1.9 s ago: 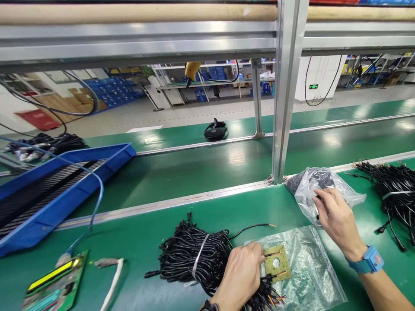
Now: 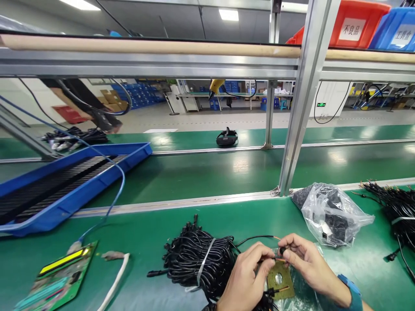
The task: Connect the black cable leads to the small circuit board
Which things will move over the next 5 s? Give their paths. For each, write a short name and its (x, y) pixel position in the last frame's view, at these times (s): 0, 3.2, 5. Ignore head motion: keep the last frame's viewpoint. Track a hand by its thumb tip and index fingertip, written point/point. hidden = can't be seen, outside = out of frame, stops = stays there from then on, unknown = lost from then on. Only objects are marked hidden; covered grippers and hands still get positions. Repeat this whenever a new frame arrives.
small black connector cap: (282, 251) (273, 260) (272, 260)
left hand: (269, 259)/(273, 264) (264, 258)/(266, 269) (263, 255)/(264, 273)
right hand: (283, 252)/(279, 249) (275, 262)/(272, 263) (271, 265)/(268, 262)

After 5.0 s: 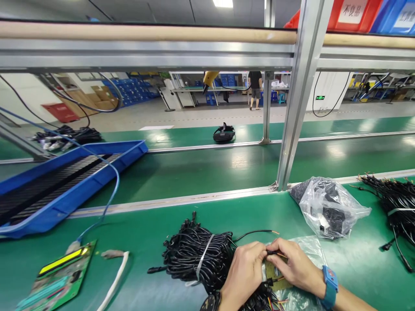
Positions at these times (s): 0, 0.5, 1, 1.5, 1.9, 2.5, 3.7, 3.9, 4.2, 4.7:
black cable lead with stripped wires: (259, 231) (259, 231) (259, 231) (259, 231) (264, 240) (266, 257) (266, 251) (266, 251) (264, 255) (269, 254)
small black connector cap: hidden hidden hidden hidden hidden hidden (288, 233) (284, 234) (279, 245) (277, 252)
right hand: (270, 258)/(266, 255) (313, 213)/(317, 227) (316, 218)/(314, 218) (318, 215)/(317, 218) (318, 216)/(315, 216) (321, 215)/(317, 213) (288, 235)/(282, 233) (285, 236)/(279, 233) (280, 247)/(276, 244) (278, 253)/(274, 252)

